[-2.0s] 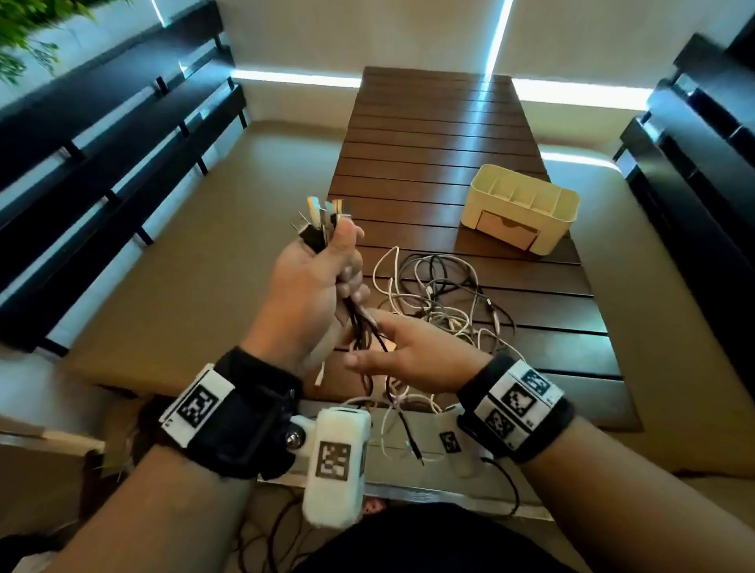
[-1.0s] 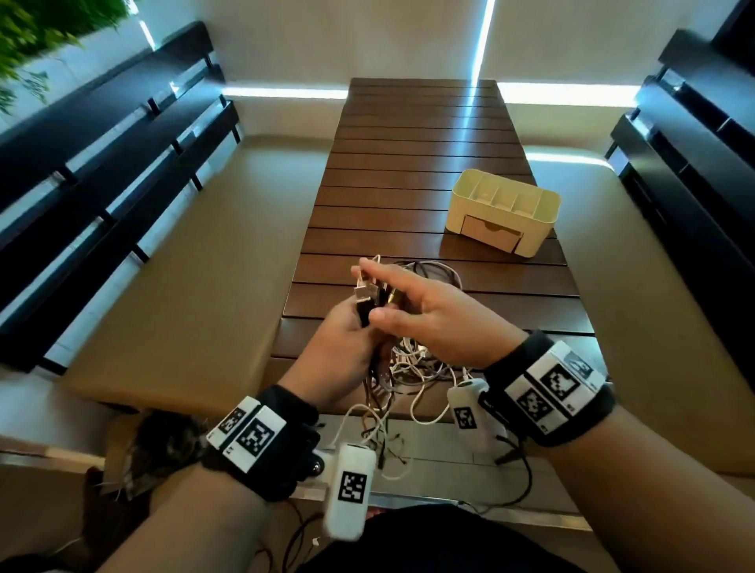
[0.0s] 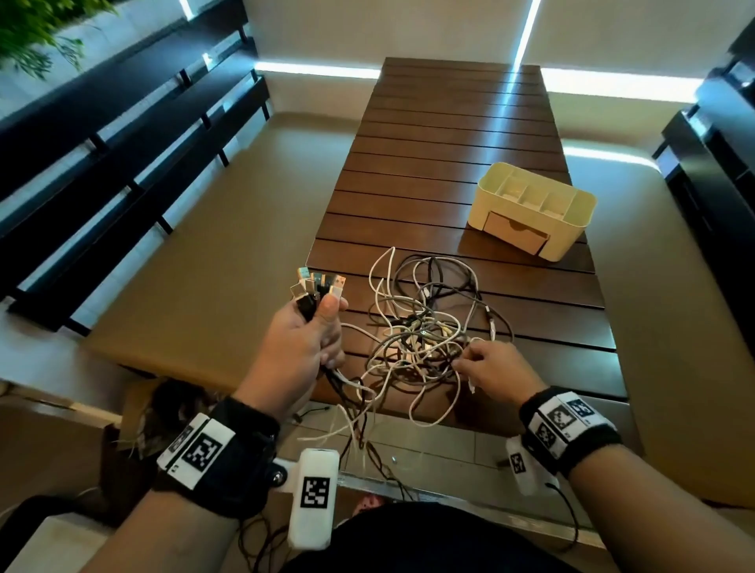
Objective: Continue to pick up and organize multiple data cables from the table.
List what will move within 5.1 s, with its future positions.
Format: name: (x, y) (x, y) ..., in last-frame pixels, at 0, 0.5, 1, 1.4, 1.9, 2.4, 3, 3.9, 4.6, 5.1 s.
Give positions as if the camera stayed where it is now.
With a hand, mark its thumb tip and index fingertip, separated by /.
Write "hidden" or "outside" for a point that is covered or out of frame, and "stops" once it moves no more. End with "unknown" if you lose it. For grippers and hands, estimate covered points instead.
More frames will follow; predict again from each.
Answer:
bundle of data cables with USB plugs: (316, 298) (323, 295) (323, 284) (327, 281) (353, 273) (358, 270) (359, 276) (259, 207) (368, 262) (352, 289)
tangled pile of white and dark cables: (422, 325) (422, 325) (418, 317) (413, 320) (410, 342) (410, 342) (410, 342) (410, 342) (410, 342) (425, 299)
cream-white data cable: (454, 378) (455, 378) (456, 333) (438, 293) (405, 281) (386, 282) (380, 280) (369, 298) (400, 267) (416, 236)
left hand: (334, 295)/(345, 308) (341, 293)/(355, 303) (341, 282)/(354, 296) (343, 279)/(357, 291) (369, 271)/(381, 281) (375, 272)/(387, 273) (382, 280)/(392, 285) (291, 203)/(309, 215) (406, 276)/(385, 300) (378, 297)/(360, 318)
right hand: (454, 360)/(460, 371) (456, 371)/(465, 376) (453, 330)/(455, 342) (446, 302)/(444, 277) (417, 295)/(402, 277) (392, 292)/(390, 281) (389, 286)/(383, 274) (398, 322)/(404, 345) (405, 265)/(405, 274) (442, 213)/(430, 226)

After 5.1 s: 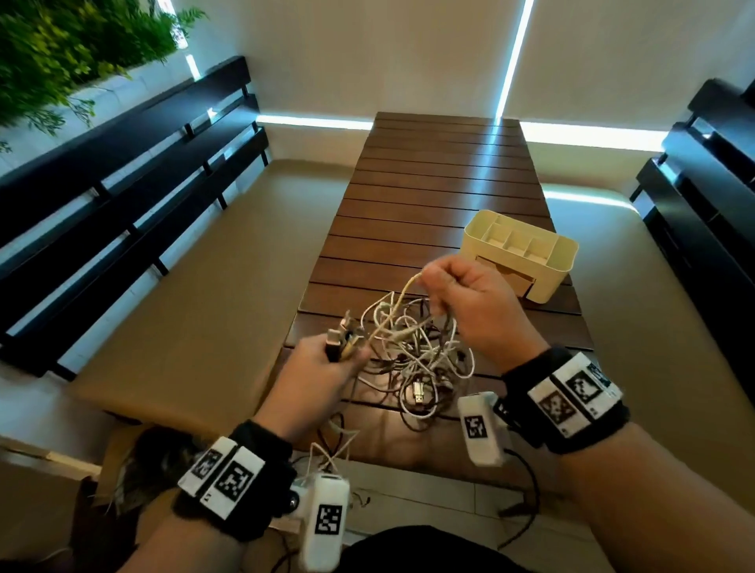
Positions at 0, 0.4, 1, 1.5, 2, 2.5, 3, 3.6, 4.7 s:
bundle of data cables with USB plugs: (342, 340) (345, 309) (357, 308) (296, 309) (311, 293) (349, 294) (320, 314) (357, 297) (325, 316)
tangled pile of white and dark cables: (413, 352) (404, 374) (407, 378) (409, 359) (415, 356) (400, 375) (408, 347) (397, 370) (412, 363)
cream-white data cable: (403, 289) (385, 323) (389, 312) (373, 301) (390, 302) (389, 300) (389, 276) (384, 304) (382, 307)
left hand: (368, 347)/(350, 370) (371, 315)/(366, 332) (388, 317)/(376, 339) (325, 310)/(323, 331) (333, 298)/(337, 295) (377, 301)/(364, 332) (352, 321)/(331, 351) (385, 305)/(374, 325) (343, 324)/(340, 337)
right hand: (428, 268)/(416, 281) (395, 323)/(397, 330) (394, 313)/(393, 322) (429, 310)/(426, 320) (431, 298)/(433, 307) (396, 301)/(394, 311) (432, 263)/(413, 269) (391, 311)/(389, 316) (420, 301)/(411, 311)

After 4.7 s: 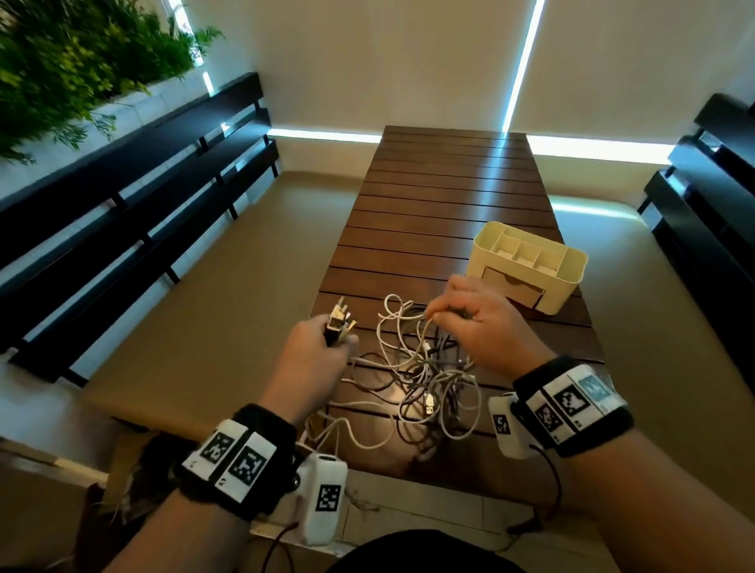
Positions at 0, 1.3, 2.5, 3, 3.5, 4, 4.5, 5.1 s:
bundle of data cables with USB plugs: (339, 325) (332, 311) (303, 320) (390, 314) (319, 245) (355, 272) (261, 296) (270, 329)
tangled pile of white and dark cables: (425, 372) (430, 357) (428, 372) (425, 384) (438, 363) (417, 364) stops
cream-white data cable: (395, 317) (401, 310) (383, 319) (411, 319) (351, 334) (393, 263) (325, 392) (325, 422)
left hand: (356, 333)/(354, 346) (355, 313)/(356, 324) (324, 323)/(327, 326) (413, 325)/(394, 343) (352, 251)/(351, 271) (384, 285)/(374, 301) (296, 299)/(288, 320) (296, 336)/(308, 329)
right hand: (432, 311)/(424, 321) (467, 313)/(485, 308) (448, 326)/(446, 327) (416, 331)/(411, 327) (477, 306)/(475, 298) (404, 283)/(398, 241) (389, 429)/(392, 429) (308, 468)/(306, 458)

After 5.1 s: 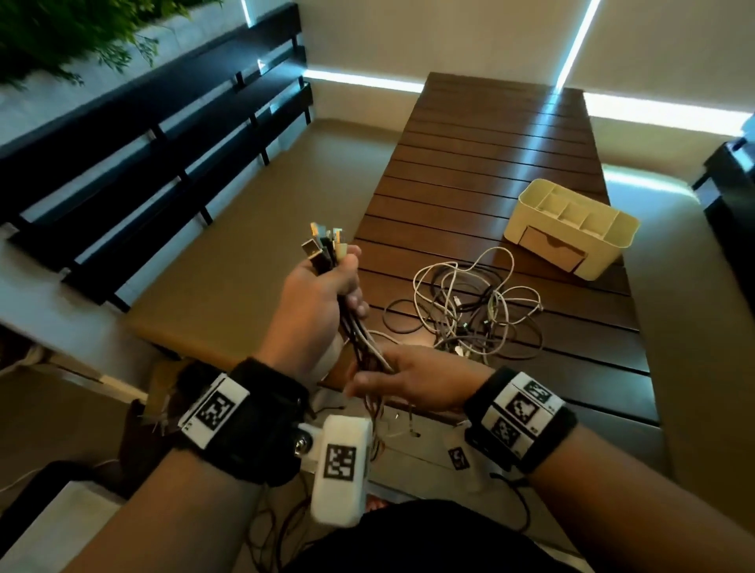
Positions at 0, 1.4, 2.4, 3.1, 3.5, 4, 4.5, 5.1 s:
bundle of data cables with USB plugs: (326, 253) (382, 262) (395, 259) (416, 247) (431, 247) (429, 241) (424, 222) (417, 244)
tangled pile of white and dark cables: (466, 310) (482, 300) (501, 299) (499, 312) (506, 309) stops
thick black data cable: hidden (482, 332) (514, 262) (494, 258) (456, 277) (451, 275) (447, 287) (471, 246)
left hand: (352, 260)/(363, 255) (403, 265)/(407, 273) (414, 261)/(419, 269) (433, 256)/(443, 255) (447, 255)/(463, 252) (444, 249)/(457, 257) (445, 225)/(456, 228) (455, 260)/(444, 258)
right hand: (354, 384)/(348, 378) (483, 335)/(480, 341) (537, 240)/(537, 235) (491, 258)/(500, 246) (459, 269)/(462, 261) (470, 250)/(465, 235) (456, 288)/(447, 264) (473, 248)/(470, 244)

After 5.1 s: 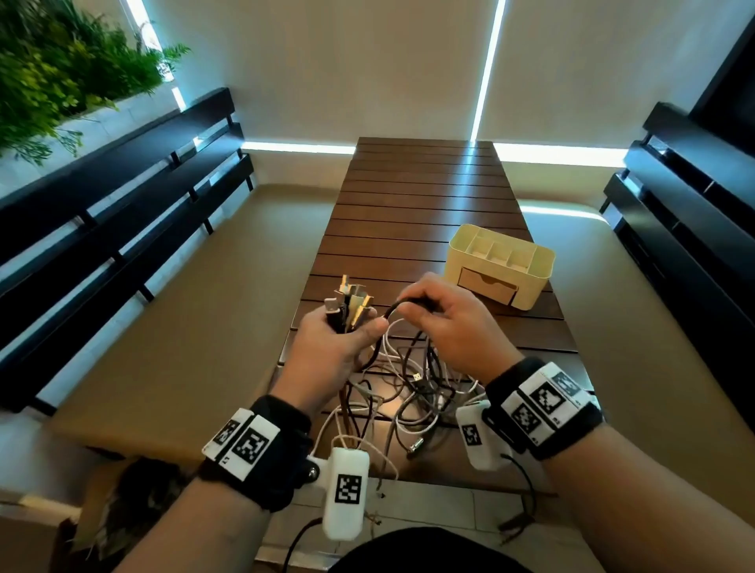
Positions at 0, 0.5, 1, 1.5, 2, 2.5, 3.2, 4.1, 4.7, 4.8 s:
bundle of data cables with USB plugs: (347, 311) (313, 285) (279, 326) (347, 316) (305, 310) (356, 318) (285, 327) (270, 282) (294, 300) (299, 312)
tangled pile of white and dark cables: (419, 384) (419, 384) (419, 384) (419, 384) (419, 384) (419, 384) (419, 384) (418, 380) (385, 409) (385, 409)
thick black data cable: (399, 305) (389, 307) (358, 304) (394, 312) (383, 287) (392, 319) (369, 309) (356, 291) (352, 292) (347, 296)
left hand: (384, 321)/(376, 319) (353, 296)/(338, 317) (313, 323)/(306, 337) (385, 330)/(382, 326) (337, 311)/(330, 324) (390, 328)/(376, 345) (312, 332)/(311, 341) (310, 275)/(288, 317) (330, 302)/(300, 335) (330, 313)/(306, 342)
right hand: (402, 307)/(398, 303) (417, 345)/(415, 344) (422, 287)/(420, 290) (388, 319)/(378, 314) (431, 309)/(425, 320) (387, 326)/(381, 327) (419, 290)/(405, 282) (470, 324)/(472, 323) (373, 298)/(364, 299) (373, 296)/(362, 294)

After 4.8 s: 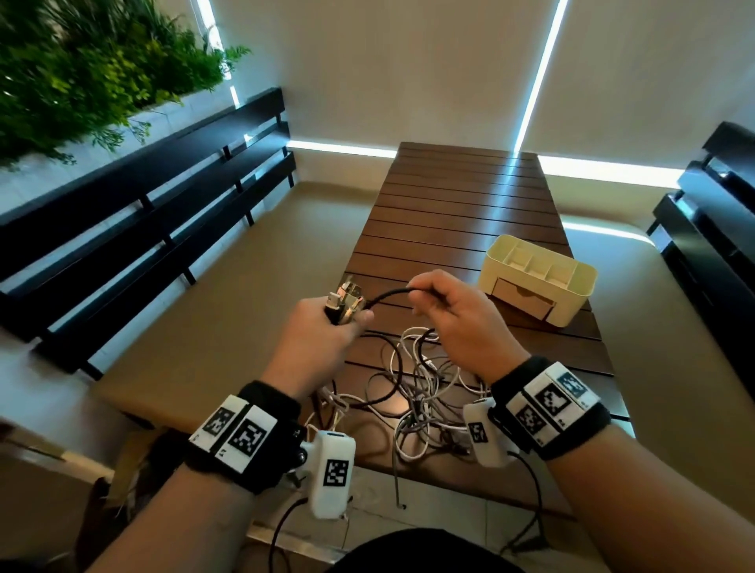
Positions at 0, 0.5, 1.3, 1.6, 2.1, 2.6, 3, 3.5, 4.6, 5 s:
bundle of data cables with USB plugs: (344, 304) (346, 289) (306, 323) (340, 339) (313, 333) (334, 324) (311, 335) (311, 344) (312, 344) (338, 326)
tangled pile of white and dark cables: (425, 396) (425, 396) (425, 396) (425, 396) (425, 396) (425, 396) (425, 396) (442, 384) (435, 367) (438, 367)
thick black data cable: (390, 293) (400, 304) (360, 369) (395, 357) (391, 414) (378, 425) (383, 455) (366, 459) (368, 450) (375, 445)
left hand: (372, 308)/(349, 333) (380, 294)/(358, 325) (334, 328)/(319, 349) (376, 352)/(361, 376) (351, 339)/(342, 361) (378, 323)/(376, 342) (348, 329)/(349, 342) (347, 343)/(343, 348) (348, 345)/(335, 364) (368, 342)/(370, 324)
right hand: (415, 295)/(405, 293) (405, 323)/(400, 316) (425, 374)/(424, 373) (391, 375)/(388, 374) (391, 431)/(395, 434) (363, 444)/(355, 413) (385, 430)/(381, 438) (438, 419)/(439, 419) (436, 329)/(440, 338) (458, 340)/(464, 336)

